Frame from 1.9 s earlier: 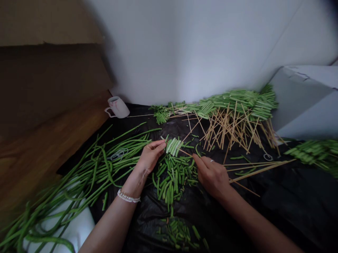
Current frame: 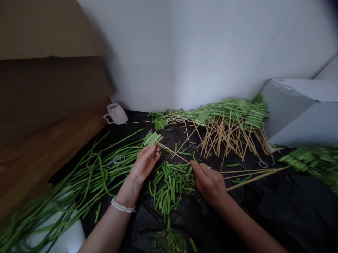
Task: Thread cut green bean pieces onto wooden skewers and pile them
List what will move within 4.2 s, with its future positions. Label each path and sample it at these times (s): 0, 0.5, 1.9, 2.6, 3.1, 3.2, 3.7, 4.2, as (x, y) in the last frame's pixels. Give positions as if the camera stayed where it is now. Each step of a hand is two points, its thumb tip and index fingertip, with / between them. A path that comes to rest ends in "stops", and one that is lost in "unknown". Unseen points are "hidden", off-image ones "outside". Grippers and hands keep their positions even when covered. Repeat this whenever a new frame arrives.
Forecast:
wooden skewer with green beans: (184, 160) (165, 152) outside stops
wooden skewer: hidden hidden (238, 178) (236, 176) (233, 174) (233, 177) (229, 181) (229, 182)
cut green bean piece: (147, 137) (121, 133) hidden hidden hidden hidden hidden hidden
left hand: (155, 146)/(155, 144) (146, 141)/(146, 141) (158, 148)/(160, 145) (172, 157)/(173, 157) (178, 170)/(179, 168) (179, 171)/(180, 169) (175, 160)/(176, 158) (174, 159)/(173, 156)
right hand: (200, 171)/(191, 162) (203, 169)/(192, 161) (209, 167)/(213, 172) (205, 175)/(205, 179) (201, 170)/(191, 168) (201, 171)/(191, 167) (201, 171)/(191, 162) (201, 172)/(190, 164)

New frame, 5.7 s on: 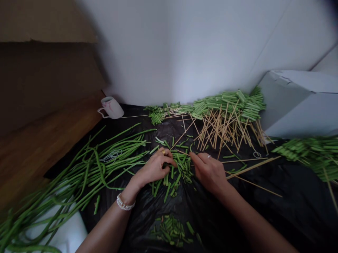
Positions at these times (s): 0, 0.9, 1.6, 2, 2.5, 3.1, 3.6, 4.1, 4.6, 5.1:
wooden skewer: (224, 172) (223, 173) (226, 174) (227, 176) (226, 178) (222, 177) (220, 178) (219, 178) (220, 174) (219, 173)
cut green bean piece: hidden (174, 147) (175, 148) (175, 148) (174, 149) (174, 147) (172, 146) (177, 153) (188, 152) (187, 151)
left hand: (167, 166)/(178, 168) (172, 153)/(173, 149) (173, 153)/(173, 150) (173, 153)/(173, 149) (173, 153)/(172, 151) (172, 151)/(171, 149) (171, 151)/(169, 149) (177, 157)/(176, 156) (178, 163)/(183, 161) (178, 162)/(180, 161)
right hand: (197, 161)/(190, 154) (197, 163)/(187, 154) (198, 163)/(188, 154) (198, 164)/(188, 155) (196, 165)/(187, 156) (196, 165)/(187, 156) (196, 167)/(187, 158) (193, 168)/(186, 159) (197, 162)/(191, 153) (197, 162)/(191, 154)

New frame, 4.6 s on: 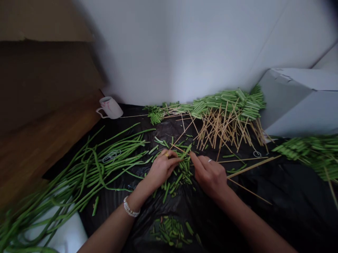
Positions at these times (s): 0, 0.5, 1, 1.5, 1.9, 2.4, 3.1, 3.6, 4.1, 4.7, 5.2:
cut green bean piece: (187, 151) (187, 151) (187, 151) (186, 153) (186, 153) (185, 153) (184, 154) (184, 154) (183, 155) stops
cut green bean piece: hidden hidden (169, 152) (168, 142) (168, 145) (168, 147) (168, 144) (166, 147) (169, 146) (172, 146) (180, 157)
left hand: (178, 162)/(183, 160) (178, 161)/(179, 160) (174, 154)/(175, 153) (168, 149)/(168, 144) (168, 148)/(168, 145) (167, 148)/(168, 145) (167, 150)/(166, 144) (167, 149)/(166, 144) (169, 150)/(168, 144) (172, 151)/(172, 152) (180, 159)/(180, 161)
right hand: (197, 162)/(191, 153) (197, 162)/(190, 153) (198, 162)/(191, 154) (197, 163)/(190, 154) (197, 163)/(190, 155) (196, 163)/(188, 156) (196, 164)/(188, 156) (197, 165)/(188, 157) (195, 166)/(187, 157) stops

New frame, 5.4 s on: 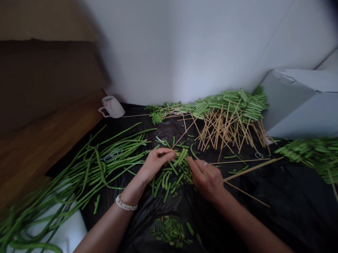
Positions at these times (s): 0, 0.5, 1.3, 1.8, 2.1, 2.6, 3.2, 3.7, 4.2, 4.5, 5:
cut green bean piece: (156, 148) (155, 149) (167, 147) (167, 146) (168, 147) (169, 146) (171, 149) (173, 148) (182, 152) (181, 153) (180, 154)
left hand: (174, 154)/(175, 154) (156, 150)/(156, 150) (167, 149)/(170, 146) (168, 150)/(170, 147) (169, 151)/(169, 148) (169, 151)/(168, 150) (171, 154)/(170, 154) (174, 156)/(173, 156) (164, 147)/(165, 147) (161, 158)/(163, 155) (165, 157)/(165, 157)

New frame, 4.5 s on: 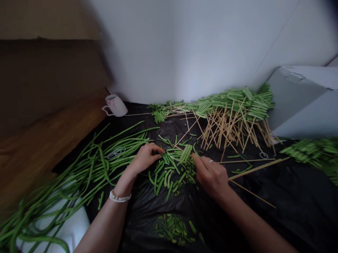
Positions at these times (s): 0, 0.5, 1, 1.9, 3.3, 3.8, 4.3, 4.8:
cut green bean piece: hidden (164, 156) (172, 147) (170, 145) (181, 151) stops
cut green bean piece: hidden hidden hidden hidden (160, 168) (161, 167) (167, 149) (169, 148)
left hand: (163, 156)/(166, 154) (168, 156)/(168, 155) (173, 150)/(172, 147) (170, 149)/(170, 146) (165, 161)/(160, 163) (164, 167)/(163, 167) (169, 148)/(167, 148) (170, 148)/(170, 146)

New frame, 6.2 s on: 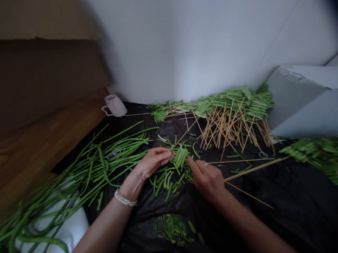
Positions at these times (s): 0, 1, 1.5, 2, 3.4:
cut green bean piece: hidden (161, 167) (163, 156) (167, 147) (170, 149)
left hand: (173, 153)/(171, 153) (165, 172)/(162, 169) (167, 157)/(165, 157) (168, 148)/(169, 147) (170, 150)/(171, 149)

